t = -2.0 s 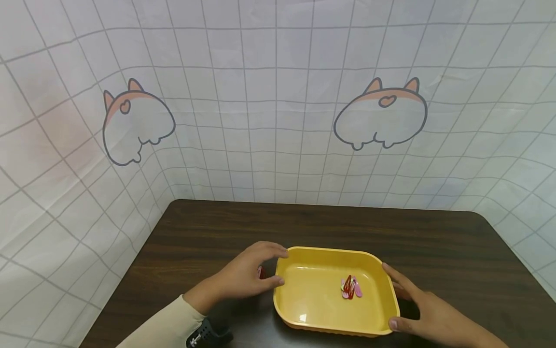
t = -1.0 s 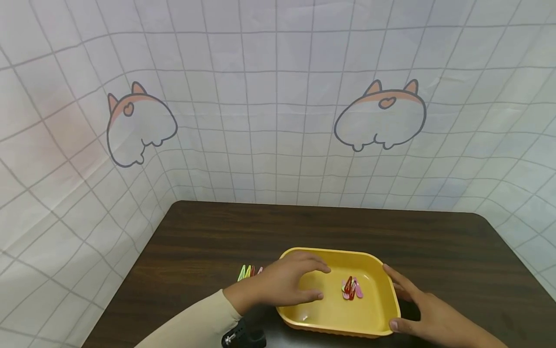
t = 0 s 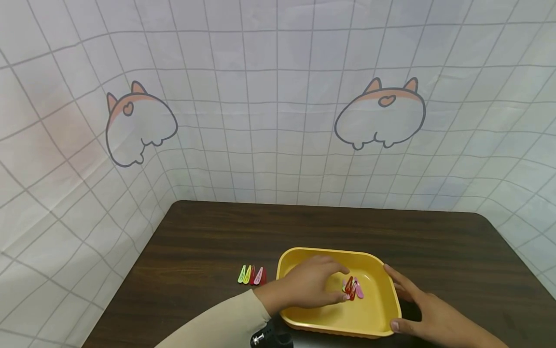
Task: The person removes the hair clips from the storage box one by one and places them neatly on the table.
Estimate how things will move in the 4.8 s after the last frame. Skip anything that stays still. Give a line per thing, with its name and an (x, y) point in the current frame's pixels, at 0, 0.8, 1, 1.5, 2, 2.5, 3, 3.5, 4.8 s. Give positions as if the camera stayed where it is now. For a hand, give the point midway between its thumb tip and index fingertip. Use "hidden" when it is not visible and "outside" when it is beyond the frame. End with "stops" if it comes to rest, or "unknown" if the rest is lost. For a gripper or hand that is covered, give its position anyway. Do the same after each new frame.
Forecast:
pink hair clip: (345, 286) (345, 286) (345, 286) (345, 285) (345, 285) (344, 286) (340, 284) (336, 281) (323, 276)
left hand: (345, 280) (346, 281) (345, 281) (344, 284) (344, 285) (341, 286) (338, 283) (335, 279) (322, 271)

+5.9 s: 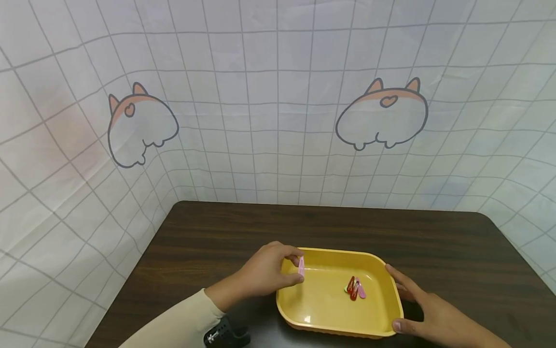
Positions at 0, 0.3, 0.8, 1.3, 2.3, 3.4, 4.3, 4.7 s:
pink hair clip: (301, 267) (294, 263) (281, 258) (267, 258) (250, 265) (238, 272) stops
left hand: (302, 263) (294, 260) (282, 254) (269, 255) (253, 260) (241, 268) unknown

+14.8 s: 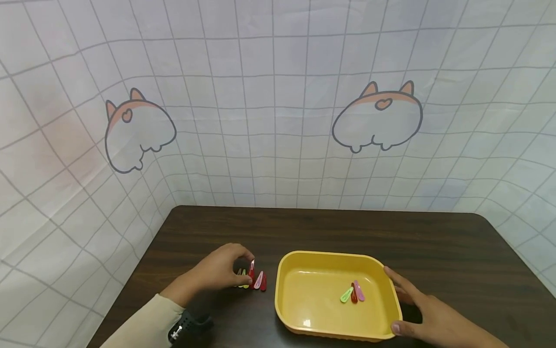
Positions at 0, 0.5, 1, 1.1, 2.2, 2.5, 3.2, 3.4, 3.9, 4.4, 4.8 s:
shiny red hair clip: (251, 271) (240, 272) (234, 274) stops
left hand: (253, 267) (242, 268) (237, 270) (236, 270) (235, 274) (236, 272) (258, 262) (265, 262) (281, 265) (300, 268) (308, 271)

